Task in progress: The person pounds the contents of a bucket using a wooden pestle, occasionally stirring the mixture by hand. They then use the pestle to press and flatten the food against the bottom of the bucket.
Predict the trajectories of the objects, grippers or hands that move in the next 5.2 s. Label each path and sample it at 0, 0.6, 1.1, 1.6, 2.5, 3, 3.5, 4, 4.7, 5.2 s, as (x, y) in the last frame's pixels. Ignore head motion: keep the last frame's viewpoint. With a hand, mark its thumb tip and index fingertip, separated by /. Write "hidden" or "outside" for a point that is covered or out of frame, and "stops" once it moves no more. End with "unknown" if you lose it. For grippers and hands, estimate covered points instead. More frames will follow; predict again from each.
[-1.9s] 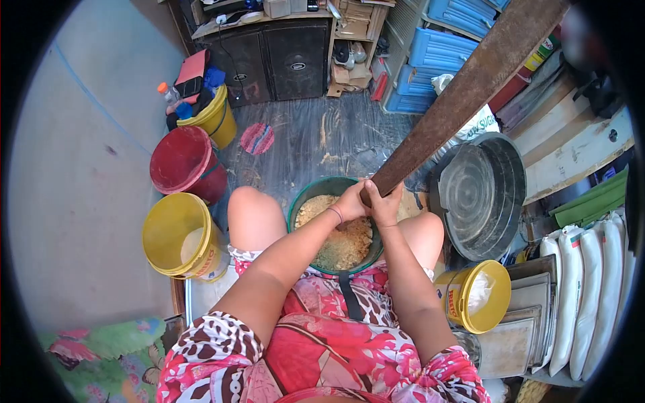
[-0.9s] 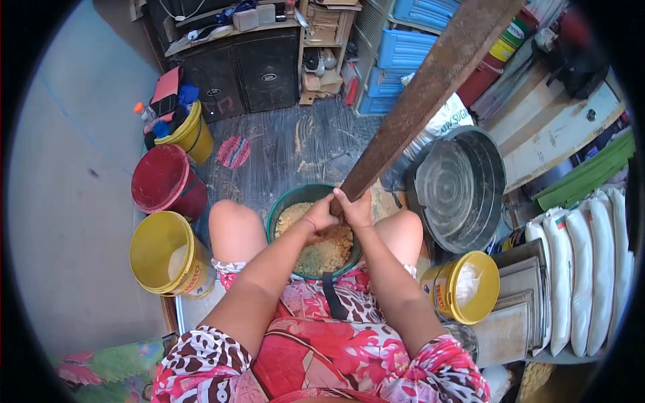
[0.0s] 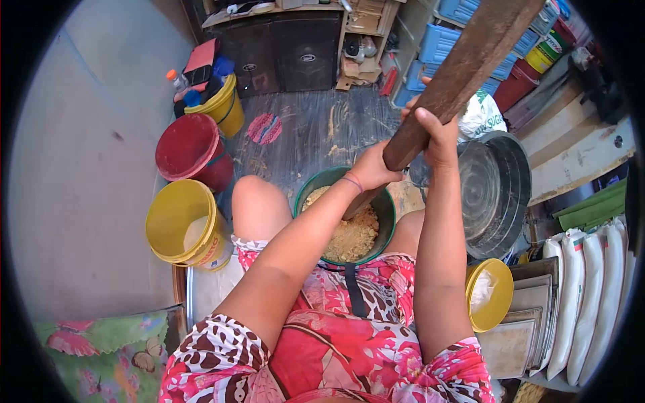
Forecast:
long wooden pestle: (428, 116) (419, 118) (412, 112) (468, 147) (470, 151) (521, 111) (451, 120) (500, 76) (481, 124) (510, 81)
left hand: (405, 177)/(399, 146) (396, 175)/(400, 151) (389, 169)/(398, 152) (324, 194)/(326, 170) (367, 208)/(371, 166) (548, 124)/(539, 73) (375, 209)/(377, 187) (520, 105)/(517, 51) (392, 202)/(394, 167) (511, 123)/(510, 82)
right hand: (418, 110)/(420, 81) (409, 96)/(422, 85) (380, 133)/(396, 121) (422, 157)/(429, 146) (415, 165)/(428, 153) unknown

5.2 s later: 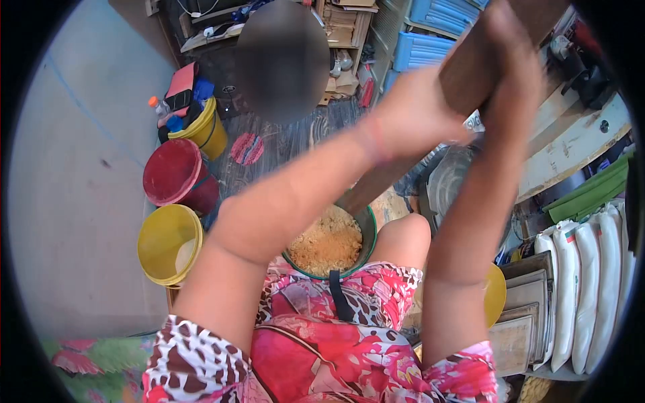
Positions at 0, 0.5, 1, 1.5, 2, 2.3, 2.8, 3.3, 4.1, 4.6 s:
long wooden pestle: (466, 86) (461, 128) (468, 92) (421, 110) (449, 91) (423, 112) (451, 118) (442, 105) (474, 106) (404, 121)
left hand: (469, 131)/(468, 86) (380, 211)/(376, 181) (579, 58)/(556, 49) (364, 214)/(361, 185) (532, 70)/(520, 58) (373, 205)/(369, 177) (378, 208)/(369, 188) (391, 187)/(384, 155) (510, 107)/(489, 60) (361, 217)/(363, 186)
right hand: (487, 29)/(493, 16) (384, 176)/(414, 164) unknown

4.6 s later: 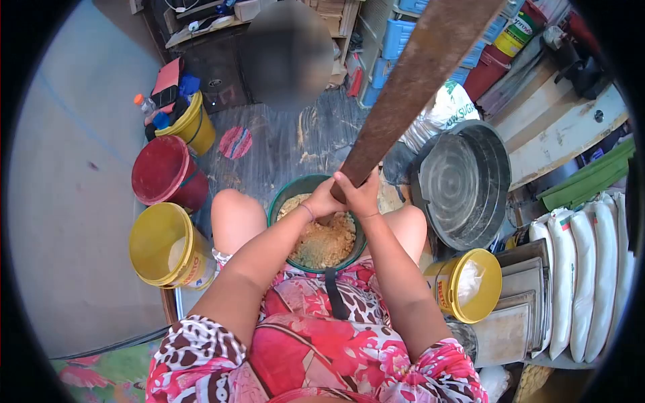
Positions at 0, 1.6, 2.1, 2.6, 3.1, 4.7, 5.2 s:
long wooden pestle: (395, 109) (482, 104) (462, 140) (487, 160) (436, 121) (480, 127) (443, 129)
left hand: (353, 208)/(354, 176) (531, 121)/(511, 42) (346, 221)/(349, 197) (554, 177)/(537, 103) (357, 211)/(352, 187) (537, 127)/(521, 52) (346, 222)/(349, 193)

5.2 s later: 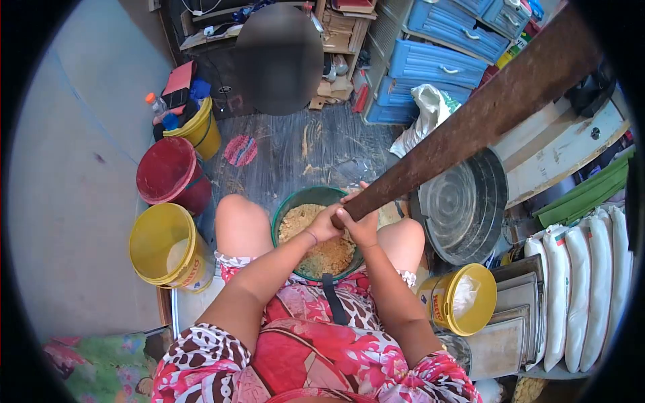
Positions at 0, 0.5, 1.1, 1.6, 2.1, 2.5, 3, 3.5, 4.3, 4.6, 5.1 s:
long wooden pestle: (443, 146) (484, 119) (463, 133) (469, 113) (449, 144) (480, 121) (460, 146) (474, 126) (419, 130) (451, 127) (433, 134)
left hand: (346, 232)/(351, 205) (509, 140)/(504, 65) (363, 219)/(362, 198) (495, 127)/(487, 74) (349, 227)/(351, 204) (509, 144)/(496, 52) (347, 228)/(352, 206) (528, 125)/(511, 75) (353, 221)/(355, 198) (374, 218)/(377, 191) (381, 223)/(384, 201)

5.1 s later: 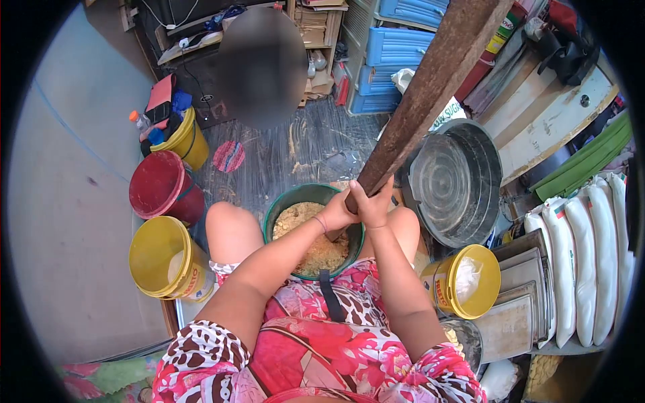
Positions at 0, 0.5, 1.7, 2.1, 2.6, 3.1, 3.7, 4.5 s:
long wooden pestle: (413, 116) (421, 98) (437, 101) (420, 117) (438, 97) (417, 112) (428, 96) (434, 104)
left hand: (370, 213)/(371, 190) (390, 189)/(391, 152) (444, 150)/(440, 82) (346, 210)/(350, 185) (436, 155)/(440, 104) (363, 210)/(365, 184) (469, 107)/(452, 44) (386, 194)/(383, 160)
right hand: (355, 177)/(383, 157) (368, 129)/(411, 96) unknown

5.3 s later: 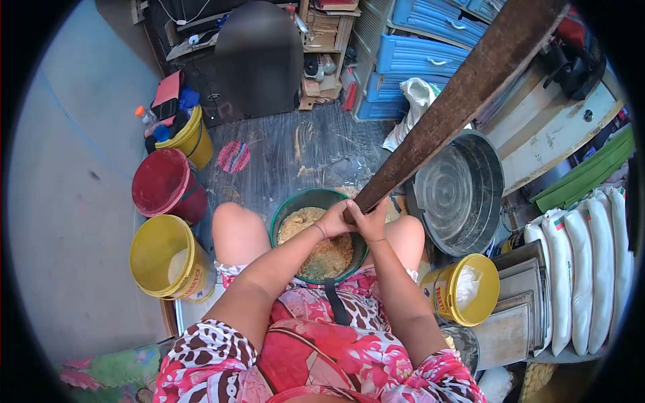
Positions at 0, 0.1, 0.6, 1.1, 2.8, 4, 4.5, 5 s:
long wooden pestle: (433, 129) (447, 129) (468, 121) (450, 148) (468, 121) (469, 203) (460, 169) (429, 146)
left hand: (360, 224)/(361, 204) (365, 223)/(367, 201) (519, 102)/(506, 71) (366, 226)/(375, 202) (411, 189)/(413, 146) (342, 234)/(346, 211) (303, 229)/(308, 219) (321, 219)/(317, 213)

